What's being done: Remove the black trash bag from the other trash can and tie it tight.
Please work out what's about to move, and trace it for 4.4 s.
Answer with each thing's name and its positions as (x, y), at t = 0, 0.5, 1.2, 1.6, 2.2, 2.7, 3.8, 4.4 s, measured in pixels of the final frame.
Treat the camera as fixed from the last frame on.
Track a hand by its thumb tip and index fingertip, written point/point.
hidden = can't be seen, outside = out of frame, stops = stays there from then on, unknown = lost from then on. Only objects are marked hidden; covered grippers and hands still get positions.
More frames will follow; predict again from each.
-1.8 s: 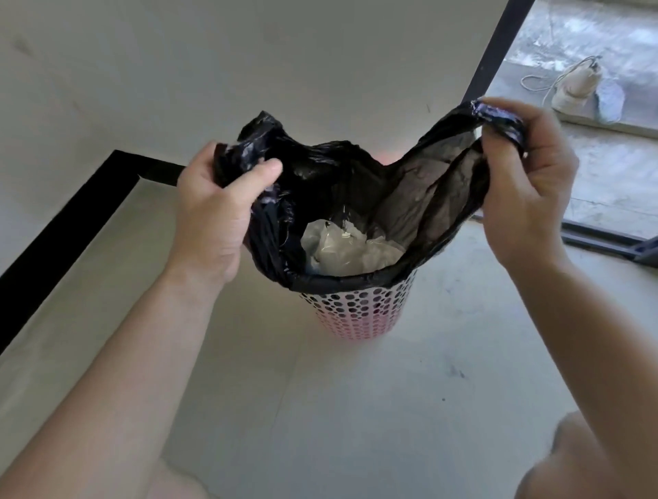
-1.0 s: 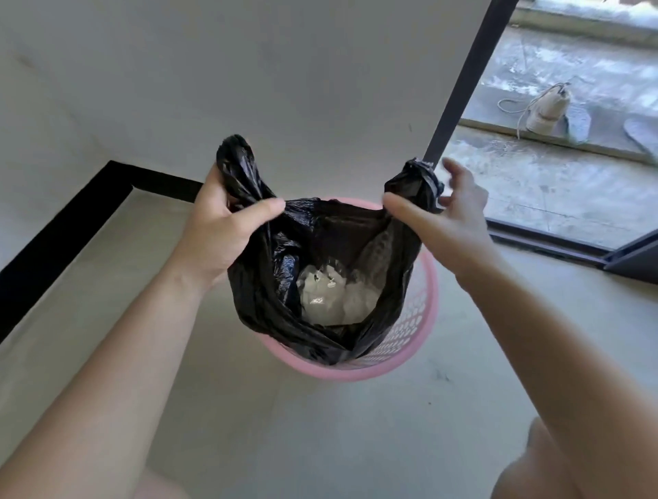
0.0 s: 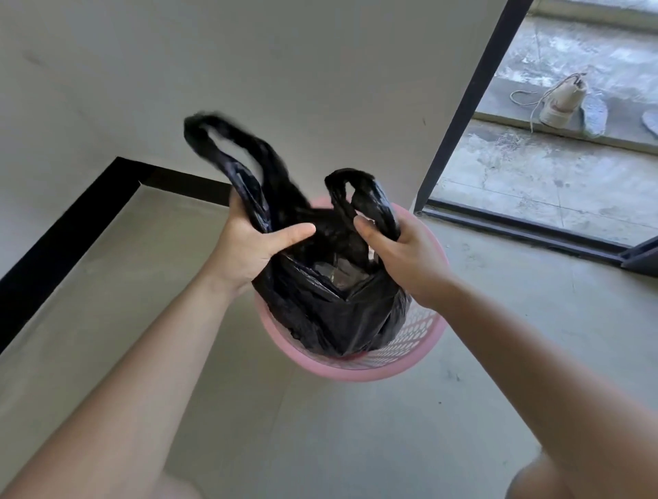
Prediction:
black trash bag: (329, 280) (344, 278) (328, 288) (341, 285) (337, 300) (334, 298) (352, 311) (332, 298)
left hand: (311, 229)/(289, 189) (280, 183)/(274, 220) (288, 197)/(270, 207) (281, 224)/(298, 224) (315, 255)/(312, 237) (313, 221)/(316, 232) (347, 246)/(356, 264) (319, 222)/(336, 229)
right hand: (359, 218)/(362, 233) (461, 185)/(436, 204) (358, 271)/(370, 272) (389, 222)/(366, 224) (357, 230)/(358, 251) (351, 255)/(352, 269) (415, 180)/(431, 210) (390, 193)/(381, 189)

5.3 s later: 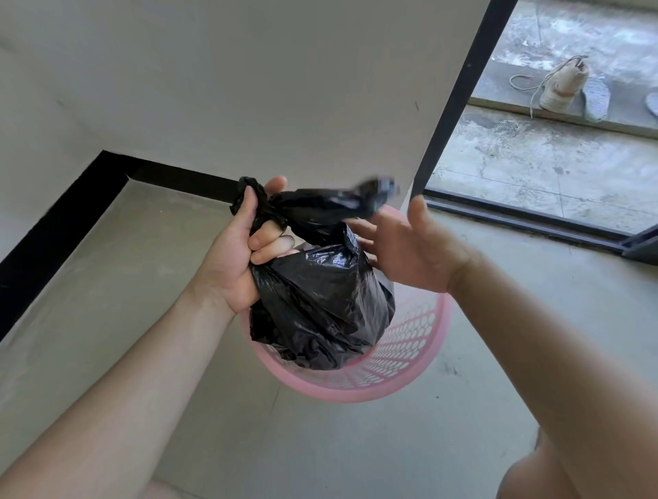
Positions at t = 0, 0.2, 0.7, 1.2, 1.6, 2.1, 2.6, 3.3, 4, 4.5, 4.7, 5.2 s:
black trash bag: (321, 292) (322, 291) (335, 284) (328, 313) (330, 314) (343, 311) (351, 307) (328, 301) (322, 297) (326, 300) (323, 300) (320, 313)
left hand: (258, 191)/(287, 183) (268, 192)/(299, 181) (289, 213)/(306, 215) (335, 257)/(331, 256) (312, 224)/(291, 260) (313, 222)/(345, 228) (301, 208)/(326, 220) (322, 236)/(336, 236) (317, 262)/(328, 263) (314, 254)/(319, 246) (311, 242)/(311, 228) (306, 254)/(295, 247)
right hand: (391, 216)/(329, 211) (340, 229)/(315, 226) (388, 185)/(373, 211) (334, 256)/(351, 264) (323, 254)/(319, 252) (421, 172)/(426, 192) (437, 157)/(447, 180) (399, 182)/(405, 210) (366, 262)/(339, 211) (342, 253)/(339, 256) (331, 274)/(336, 280) (325, 260)/(314, 254)

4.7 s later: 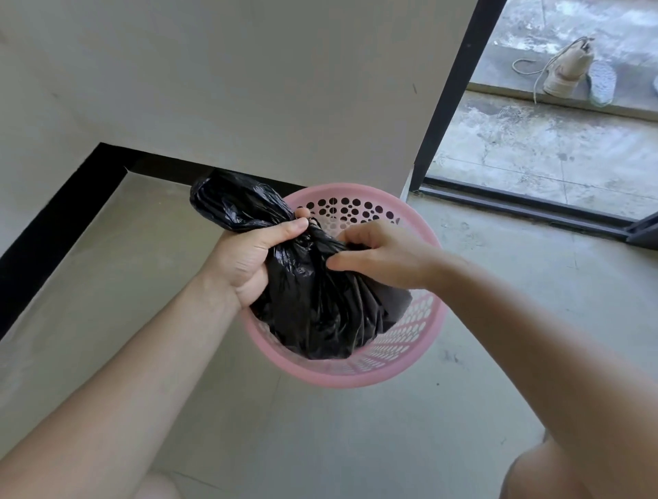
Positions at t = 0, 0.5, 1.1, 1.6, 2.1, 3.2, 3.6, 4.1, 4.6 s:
black trash bag: (321, 286) (317, 299) (320, 275) (318, 281) (327, 293) (305, 287) (309, 291) stops
left hand: (308, 228)/(307, 214) (303, 240)/(291, 232) (286, 192)/(296, 207) (280, 203)/(282, 230) (323, 258)/(292, 252) (272, 259)/(260, 254) (286, 256)/(270, 262) (282, 260)/(271, 263) (321, 245)/(302, 238)
right hand: (328, 260)/(334, 266) (322, 246)/(312, 241) (341, 223)/(349, 226) (343, 223)/(331, 227) (344, 220)/(321, 222) (377, 197)/(372, 194) (343, 215)/(358, 215) (341, 229)/(347, 226) (337, 215)/(339, 206)

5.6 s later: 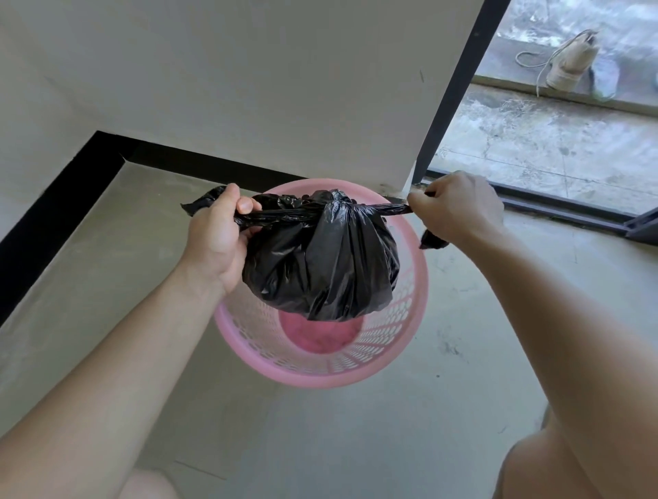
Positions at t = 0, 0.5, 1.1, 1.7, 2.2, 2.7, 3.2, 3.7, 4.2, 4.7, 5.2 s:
black trash bag: (322, 255) (318, 255) (320, 258) (322, 264) (321, 268) (319, 274) (321, 275) (323, 275) (317, 260) (313, 255) (319, 265)
left hand: (236, 187)/(241, 207) (286, 218)/(273, 184) (309, 188)/(314, 187) (290, 206)/(304, 198) (290, 227)/(307, 215) (310, 205)/(302, 215) (310, 201)/(326, 217) (303, 225)/(310, 210) (290, 190)/(305, 184) (304, 224)/(276, 212) (316, 224)/(290, 210)
right hand: (420, 195)/(435, 219) (366, 178)/(326, 159) (332, 199)/(321, 188) (339, 184)/(337, 197) (335, 218)/(320, 204) (325, 239)/(332, 226) (342, 163)/(325, 177) (376, 158)/(359, 168) (380, 189)/(365, 186) (360, 181)/(359, 199) (328, 224)/(324, 203)

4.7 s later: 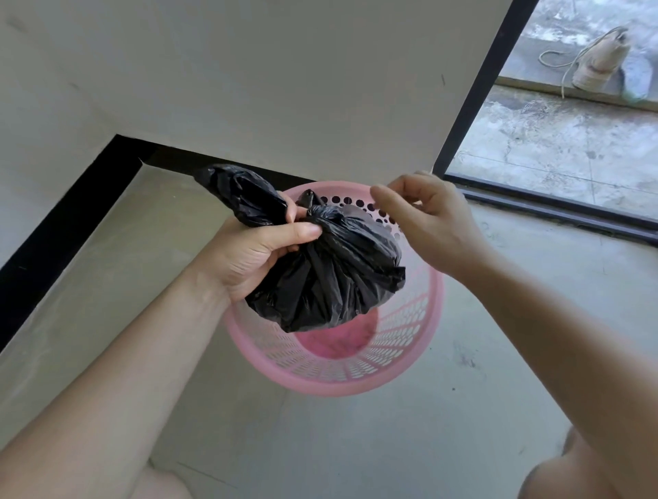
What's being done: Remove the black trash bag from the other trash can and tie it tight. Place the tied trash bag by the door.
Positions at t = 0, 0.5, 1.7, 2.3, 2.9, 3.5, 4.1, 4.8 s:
black trash bag: (327, 265) (332, 276) (345, 276) (339, 273) (346, 274) (277, 57) hidden hidden
left hand: (318, 233)/(290, 221) (330, 234)/(304, 220) (327, 230)/(318, 210) (292, 195)/(294, 192) (341, 236)/(299, 166) (238, 56)/outside unknown
right hand: (376, 189)/(375, 207) (342, 234)/(339, 211) (344, 236)/(340, 243) (355, 220)/(360, 218) (360, 222)/(366, 219) outside unknown

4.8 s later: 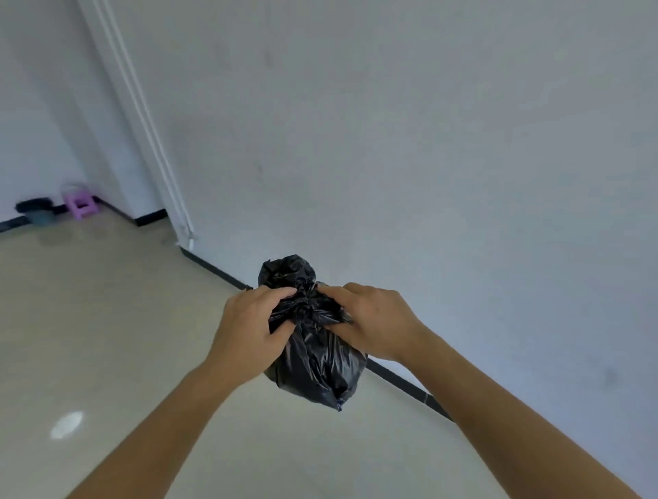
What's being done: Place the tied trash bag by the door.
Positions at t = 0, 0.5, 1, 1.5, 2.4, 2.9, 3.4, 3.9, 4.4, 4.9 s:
black trash bag: (311, 335) (103, 290) outside outside outside outside outside outside outside outside
left hand: (294, 319)/(295, 290) (83, 278)/(81, 259) outside outside outside outside outside outside outside outside
right hand: (324, 319)/(315, 279) (107, 269)/(96, 251) (1, 214)/outside outside outside outside outside outside outside outside

